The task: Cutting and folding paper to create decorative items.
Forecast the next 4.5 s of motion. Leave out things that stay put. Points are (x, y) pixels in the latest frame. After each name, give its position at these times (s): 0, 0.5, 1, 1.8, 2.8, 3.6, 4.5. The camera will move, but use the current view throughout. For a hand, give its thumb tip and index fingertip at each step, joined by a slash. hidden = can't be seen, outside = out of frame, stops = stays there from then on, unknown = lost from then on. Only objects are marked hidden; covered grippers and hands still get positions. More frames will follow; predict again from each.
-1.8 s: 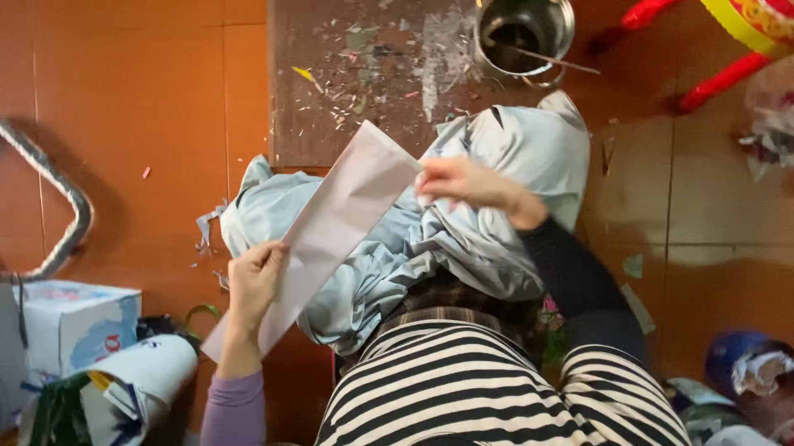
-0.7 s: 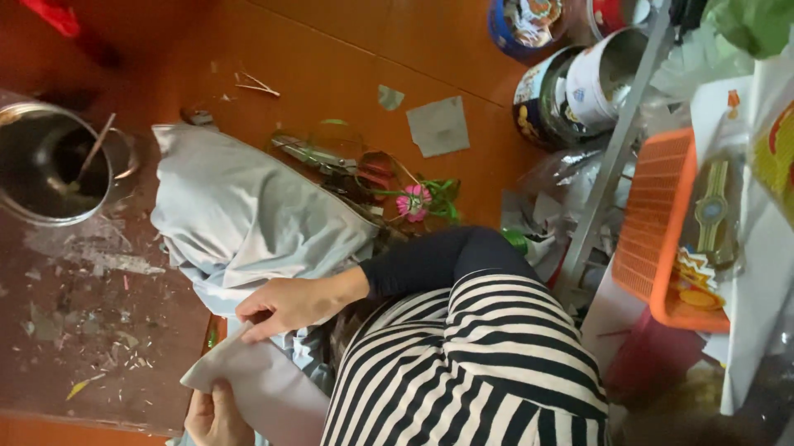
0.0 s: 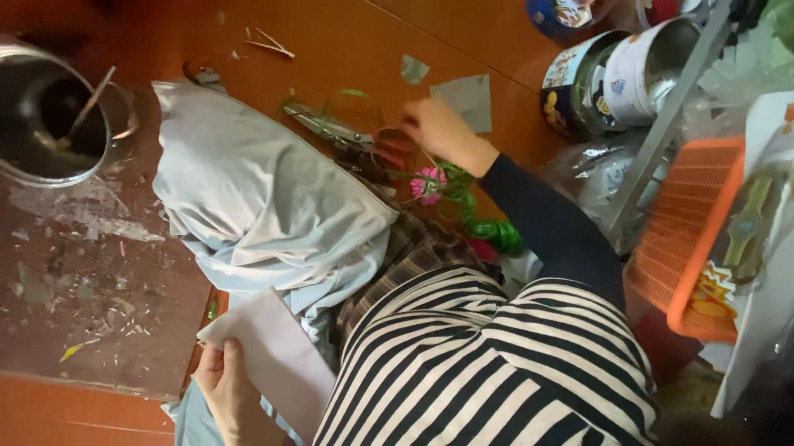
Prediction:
long pale pink paper strip: (273, 359) (282, 366) (278, 367) (283, 366) (296, 360) (298, 387) (294, 392)
red-handled scissors: (354, 138) (354, 138) (354, 138) (354, 138) (297, 157) outside outside
pink paper flower: (429, 185) (429, 185) (429, 185) (421, 204) (617, 1) stops
curled green ribbon strip: (352, 107) (352, 107) (398, 84) (476, 35) stops
right hand: (402, 129)/(408, 122) (384, 143)/(394, 92) (459, 68)/(445, 54) (433, 197)/(424, 191) (406, 140)/(386, 109) (376, 240)/(366, 213) (335, 314)/(314, 286)

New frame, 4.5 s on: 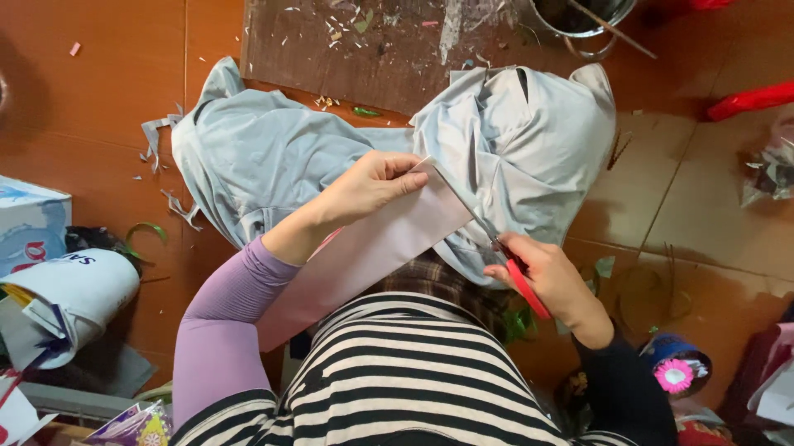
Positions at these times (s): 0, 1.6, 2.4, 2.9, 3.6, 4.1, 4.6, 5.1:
long pale pink paper strip: (370, 248) (359, 226) (387, 74) (395, 80) (399, 73) (400, 78) (401, 174) (363, 101)
left hand: (423, 179)/(435, 186) (353, 93)/(377, 89) (360, 95)/(371, 87) (364, 104)/(373, 89) (367, 114)/(378, 86) (365, 123)/(377, 101) (363, 107)/(374, 98) (300, 84)/(299, 65)

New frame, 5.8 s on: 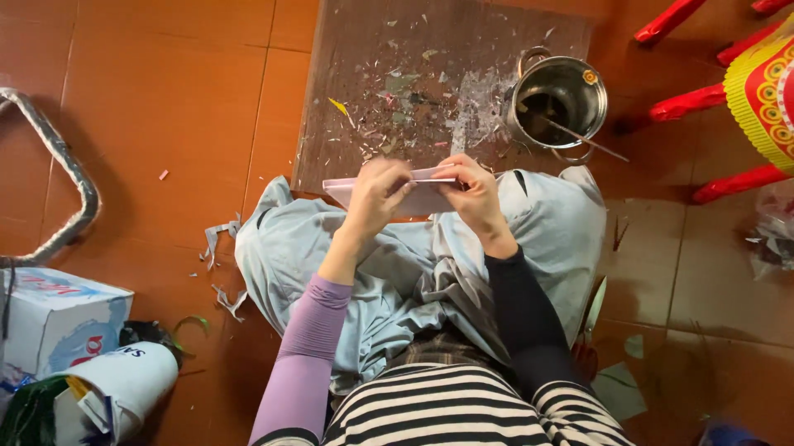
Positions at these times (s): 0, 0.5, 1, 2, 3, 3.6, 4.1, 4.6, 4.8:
long pale pink paper strip: (416, 195) (419, 204) (435, 199) (431, 184) (432, 176) (418, 180) (420, 179) (424, 157) (404, 168)
left hand: (412, 188)/(408, 174) (416, 190)/(409, 190) (371, 217)/(363, 206) (351, 181)/(352, 172) (367, 204)/(376, 204) (350, 160)/(360, 165) (357, 170)/(369, 168) (381, 179)/(425, 186) (384, 183)/(405, 179)
right hand: (436, 184)/(435, 175) (439, 176)/(440, 172) (500, 145)/(502, 152) (511, 146)/(510, 151) (509, 146)/(508, 152) (489, 149)/(489, 155) (475, 165)/(470, 143) (488, 144)/(474, 136) (506, 150)/(491, 144)

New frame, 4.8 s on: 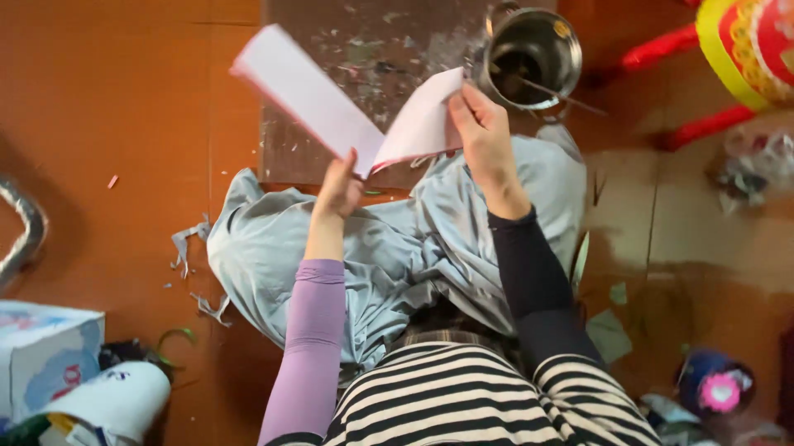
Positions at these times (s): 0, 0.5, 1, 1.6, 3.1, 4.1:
long pale pink paper strip: (360, 130) (338, 124) (341, 128) (356, 129) (356, 134) (370, 134)
red-handled scissors: (579, 265) (579, 265) (514, 244) (440, 220) (374, 166) (341, 150)
left hand: (344, 149)/(367, 142) (324, 123)/(324, 114) (333, 138)/(350, 139) (358, 144)/(356, 148) (363, 148)/(362, 149) (368, 211)/(366, 202)
right hand: (460, 94)/(445, 90) (591, 250)/(592, 249) (571, 306)/(590, 283) (450, 225)/(440, 229) (377, 168)/(370, 174) (389, 140)/(381, 144)

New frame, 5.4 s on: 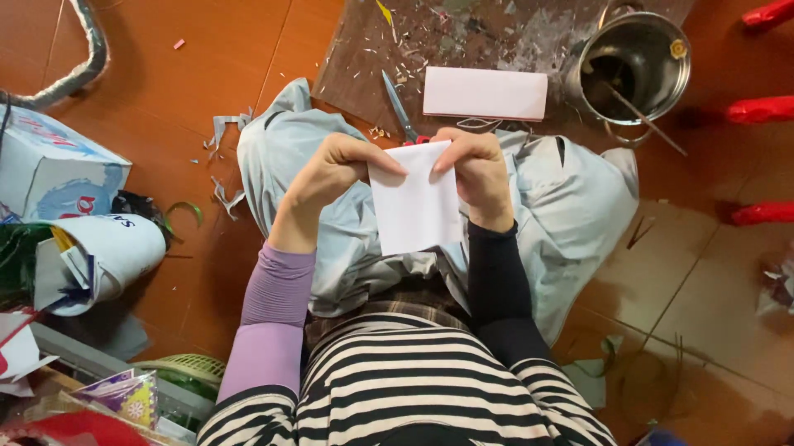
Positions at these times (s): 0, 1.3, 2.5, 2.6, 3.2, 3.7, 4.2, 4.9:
long pale pink paper strip: (414, 198) (426, 147) (429, 149) (425, 149) (441, 131) (438, 129) (415, 100) (405, 76)
left hand: (375, 180)/(397, 169) (387, 141)/(386, 131) (390, 129)/(393, 128) (388, 126)/(392, 125) (407, 150)/(412, 152) (410, 89)/(412, 97) (375, 87)/(391, 93) (390, 97)/(393, 96)
right hand: (444, 162)/(437, 165) (461, 119)/(473, 113) (469, 112)/(470, 111) (468, 112)/(469, 111) (498, 103)/(496, 106) (487, 105)/(487, 108) (453, 120)/(435, 116) (465, 126)/(453, 120)

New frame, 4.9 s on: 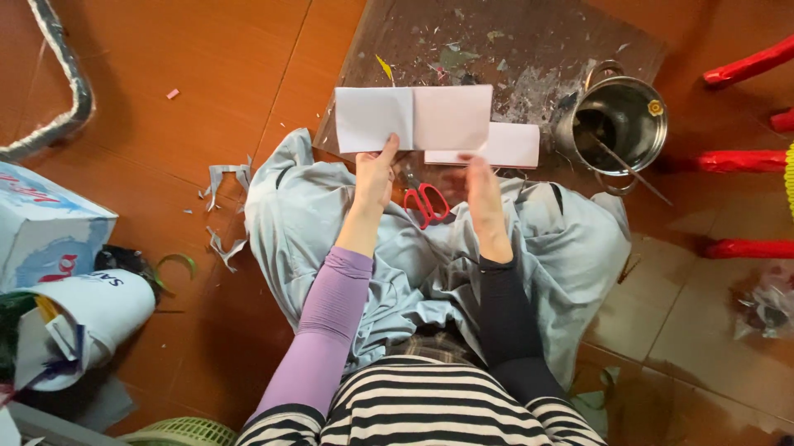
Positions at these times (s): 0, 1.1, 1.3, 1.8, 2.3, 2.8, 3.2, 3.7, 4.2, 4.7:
long pale pink paper strip: (412, 119) (390, 120) (394, 122) (385, 118) (358, 110) (400, 126) (414, 130) (417, 136) (423, 149) (395, 149)
red-handled scissors: (422, 199) (416, 193) (418, 193) (433, 205) (428, 220) (422, 208) (427, 201) (428, 202) (434, 192) (441, 182)
left hand: (398, 138)/(400, 137) (377, 141)/(380, 135) (380, 144)/(384, 137) (372, 139)/(377, 137) (348, 141)/(350, 134) (385, 149)/(388, 143) (398, 153)/(399, 147) (402, 156)/(404, 164) (411, 164)/(411, 163) (411, 172)/(414, 172)
right hand: (472, 164)/(460, 159) (417, 207)/(415, 181) (422, 211)/(419, 181) (419, 202)/(419, 199) (424, 229)/(417, 226) (413, 214)/(410, 211) (416, 207)/(414, 200) (417, 207)/(414, 208) (422, 197)/(420, 200) (435, 196)/(444, 180)

